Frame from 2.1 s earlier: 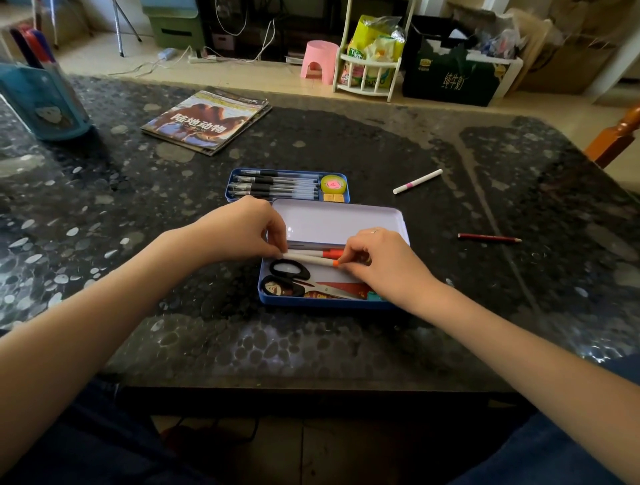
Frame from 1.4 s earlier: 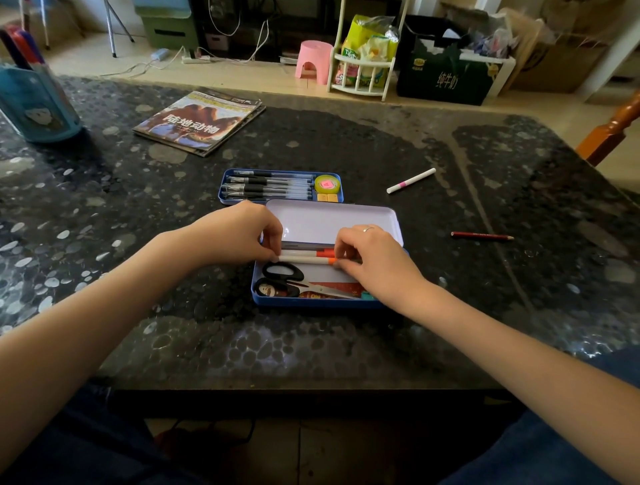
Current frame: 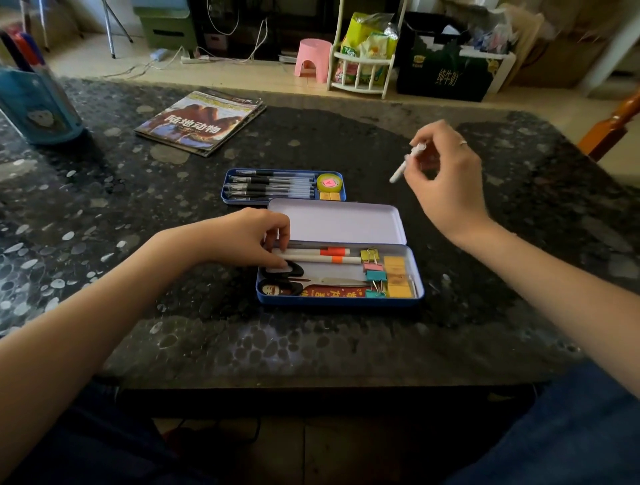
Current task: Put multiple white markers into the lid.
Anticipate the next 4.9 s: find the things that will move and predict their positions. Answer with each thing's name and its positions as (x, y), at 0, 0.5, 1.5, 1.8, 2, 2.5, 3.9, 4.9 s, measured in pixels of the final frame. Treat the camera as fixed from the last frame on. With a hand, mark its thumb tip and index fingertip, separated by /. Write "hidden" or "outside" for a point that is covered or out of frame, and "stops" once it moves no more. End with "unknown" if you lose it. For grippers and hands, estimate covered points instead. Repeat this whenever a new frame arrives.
white marker with pink band: (408, 163) (315, 262) stops
left hand: (291, 264)/(286, 248) (286, 254)/(287, 252) (284, 258)/(284, 260) (285, 252)/(288, 251) (283, 232)/(274, 226) (273, 227)/(271, 222) (289, 232)/(289, 230) (265, 212)/(269, 209)
right hand: (410, 157)/(417, 144) (337, 258)/(337, 255) (337, 261)/(334, 261) (347, 246)/(339, 243) (396, 212)/(390, 199) (408, 216)/(392, 210) (374, 255)/(370, 254) (346, 195)/(337, 178)

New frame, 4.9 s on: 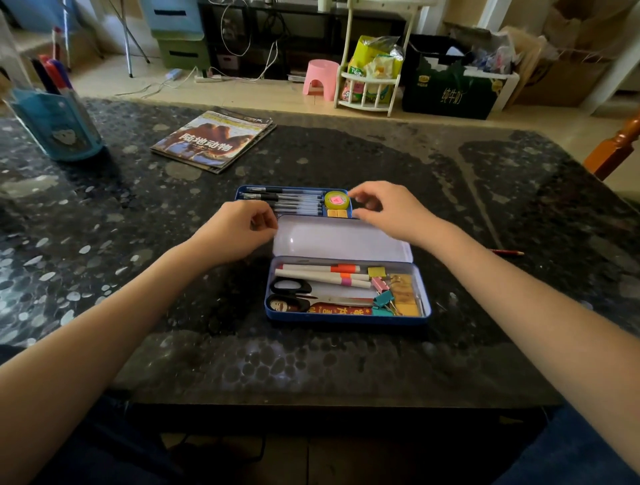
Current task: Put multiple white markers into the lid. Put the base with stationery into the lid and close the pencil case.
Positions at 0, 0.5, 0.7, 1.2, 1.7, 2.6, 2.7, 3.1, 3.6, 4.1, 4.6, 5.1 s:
blue tray of pens: (294, 202) (293, 204) (293, 203) (306, 183) (341, 267) (342, 289) (342, 289) (344, 290) (339, 289) (342, 260) (349, 260) (349, 259)
blue hinged pencil case: (346, 276) (346, 276) (346, 276) (346, 276) (346, 276) (346, 276) (346, 276) (344, 277) (340, 276) (343, 251) stops
red pencil: (498, 252) (498, 252) (498, 252) (498, 252) (498, 252) (498, 252) (498, 252) (498, 252) (498, 252) (498, 252) (489, 251) (470, 241)
left hand: (274, 228)/(278, 226) (254, 222)/(241, 180) (253, 225)/(247, 180) (265, 198)/(257, 153) (293, 291)/(295, 228) (292, 316)/(300, 248) (292, 317)/(300, 249) (287, 320)/(301, 246) (291, 317)/(302, 245) (298, 284)/(304, 220) stops
right hand: (353, 212)/(344, 196) (351, 198)/(357, 209) (341, 207)/(350, 209) (363, 189)/(371, 196) (411, 268)/(422, 277) (412, 284)/(421, 295) (414, 281)/(422, 289) (388, 280)/(396, 234) (381, 299)/(383, 248) (384, 268)/(383, 227) (490, 258)/(481, 252) (472, 246)/(469, 227)

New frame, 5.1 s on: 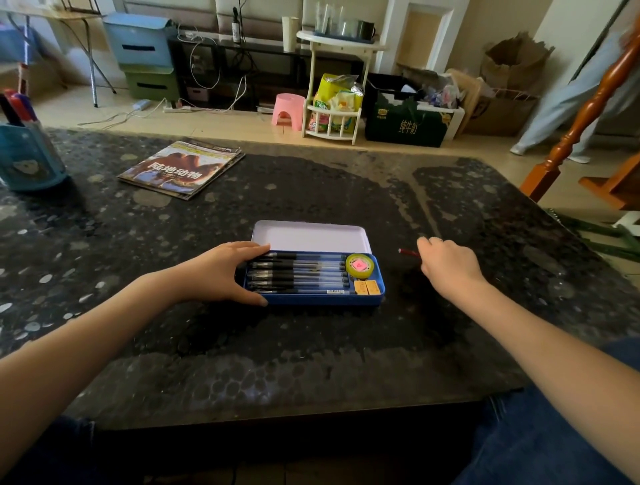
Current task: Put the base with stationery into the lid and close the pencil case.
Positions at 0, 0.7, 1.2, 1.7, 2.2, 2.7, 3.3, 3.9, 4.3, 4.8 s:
red pencil: (422, 254) (314, 267) (329, 253) (315, 272) (304, 283) (292, 293) stops
left hand: (268, 299)/(272, 239) (300, 270)/(311, 258) (304, 278)/(306, 274) (261, 282)/(267, 278) (262, 290)/(265, 282) (261, 283)/(258, 277) (256, 276)/(258, 274) (256, 285)/(261, 279) (255, 286)/(256, 281) (249, 271)/(251, 268)
right hand: (425, 258)/(421, 242) (319, 268)/(314, 265) (329, 249)/(323, 245) (320, 269)/(320, 262) (309, 279)/(310, 275) (299, 290)/(286, 283) (311, 280)/(309, 279) (307, 284)/(304, 284) (316, 273)/(314, 270) (324, 277)/(323, 277)

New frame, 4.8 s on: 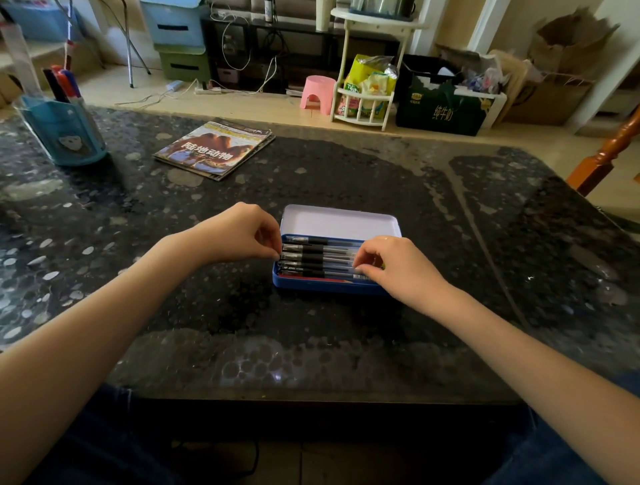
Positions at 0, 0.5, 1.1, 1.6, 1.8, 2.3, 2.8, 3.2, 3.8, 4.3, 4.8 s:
left hand: (279, 255)/(282, 252) (282, 257)/(281, 255) (282, 255)/(284, 254) (283, 256)/(284, 253) (286, 257)/(285, 254) (287, 267)/(290, 261) (290, 271)/(294, 262) (290, 269)/(296, 260) (279, 256)/(282, 253) stops
right hand: (354, 266)/(354, 266) (364, 271)/(364, 269) (365, 269)/(365, 265) (366, 258)/(358, 254) (369, 252)/(359, 249) (361, 261)/(363, 258) (356, 269)/(354, 269) (358, 267)/(355, 267) (362, 264)/(364, 263) (364, 252)/(365, 254) (365, 261)/(352, 255)

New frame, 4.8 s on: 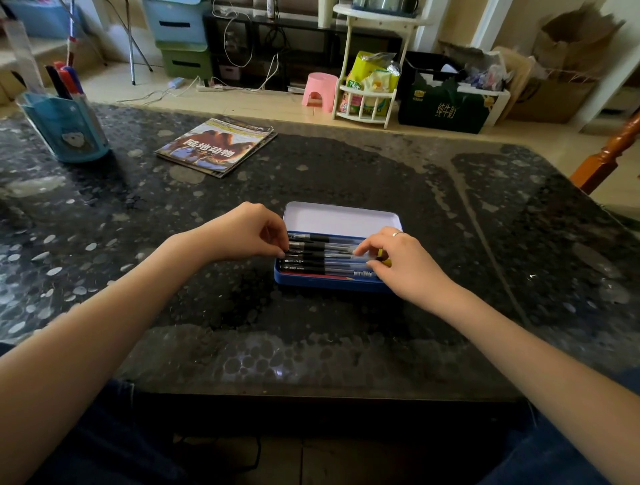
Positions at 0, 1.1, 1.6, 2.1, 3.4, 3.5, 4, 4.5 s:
left hand: (283, 254)/(287, 250) (293, 257)/(293, 253) (293, 266)/(295, 254) (291, 271)/(292, 265) (289, 265)/(292, 261) (289, 264)/(291, 261) (290, 248)/(295, 246) (278, 244)/(297, 249)
right hand: (366, 258)/(354, 252) (360, 258)/(357, 257) (347, 273)/(349, 267) (350, 273)/(348, 271) (356, 264)/(353, 264) (356, 264)/(351, 263) (358, 253)/(350, 244) (361, 253)/(354, 249)

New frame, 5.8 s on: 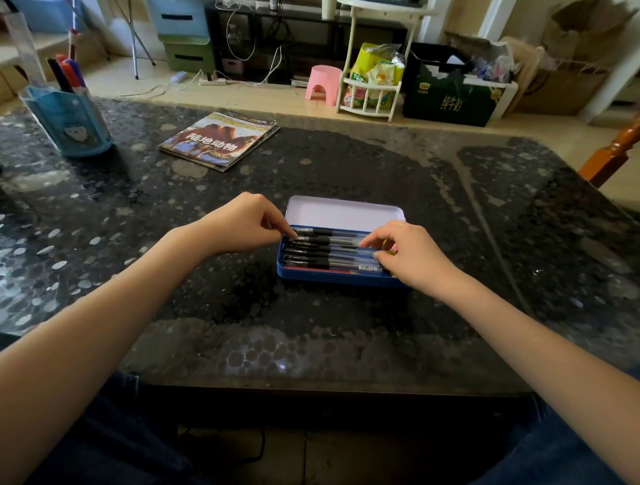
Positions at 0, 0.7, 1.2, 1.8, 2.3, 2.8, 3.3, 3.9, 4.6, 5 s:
left hand: (279, 233)/(299, 236) (293, 232)/(299, 230) (290, 234)/(299, 234) (286, 228)/(293, 228) (288, 231)/(293, 231) (289, 232)/(296, 231) (289, 234)/(297, 233) (288, 224)/(299, 222) (291, 226)/(301, 224) (292, 228)/(303, 226)
right hand: (374, 249)/(359, 242) (370, 244)/(362, 237) (369, 247)/(363, 245) (371, 236)/(364, 228) (368, 236)/(367, 236) (371, 241)/(360, 234) (363, 236)/(355, 233) (352, 236)/(353, 233) (354, 230)/(343, 223) (349, 228)/(342, 219)

